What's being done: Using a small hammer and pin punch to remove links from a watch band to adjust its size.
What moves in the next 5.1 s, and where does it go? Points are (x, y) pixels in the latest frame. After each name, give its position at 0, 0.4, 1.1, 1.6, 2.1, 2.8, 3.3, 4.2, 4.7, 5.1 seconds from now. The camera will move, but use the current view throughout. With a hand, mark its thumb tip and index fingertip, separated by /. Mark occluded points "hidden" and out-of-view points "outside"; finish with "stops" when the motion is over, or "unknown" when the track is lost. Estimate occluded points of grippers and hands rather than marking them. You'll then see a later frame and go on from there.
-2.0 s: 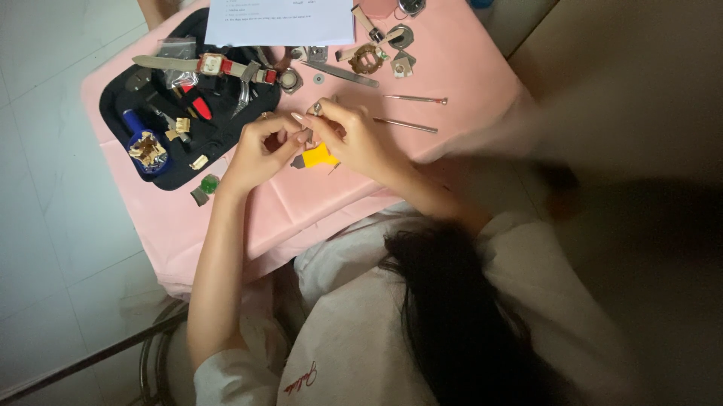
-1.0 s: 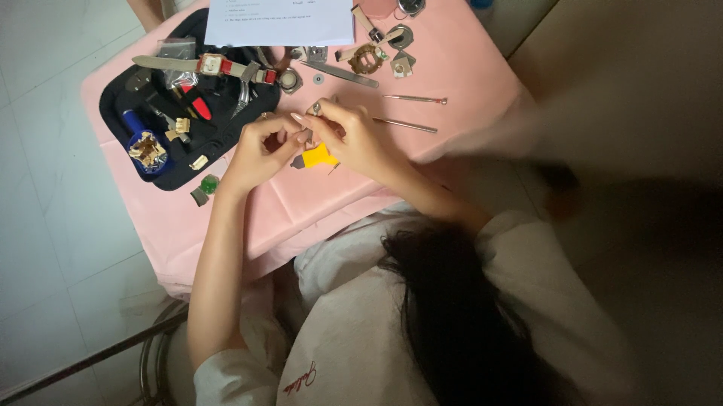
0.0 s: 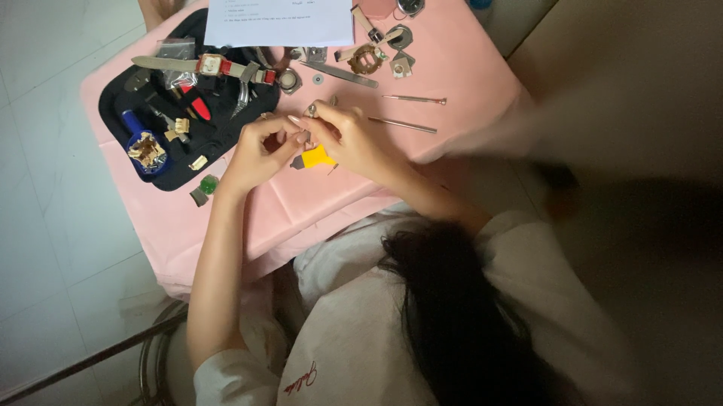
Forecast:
left hand: (305, 138)/(301, 145) (305, 139)/(300, 147) (292, 147)/(301, 128) (307, 143)/(306, 135) (303, 140)/(305, 134) (299, 145)/(306, 136) (307, 138)/(302, 138) stops
right hand: (308, 123)/(310, 128) (306, 124)/(307, 128) (302, 126)/(309, 132) (299, 126)/(306, 132) (301, 126)/(301, 117) (298, 125)/(300, 121) (301, 127)/(303, 122) (304, 125)/(304, 124) (303, 125)/(304, 121) (300, 129)/(303, 129)

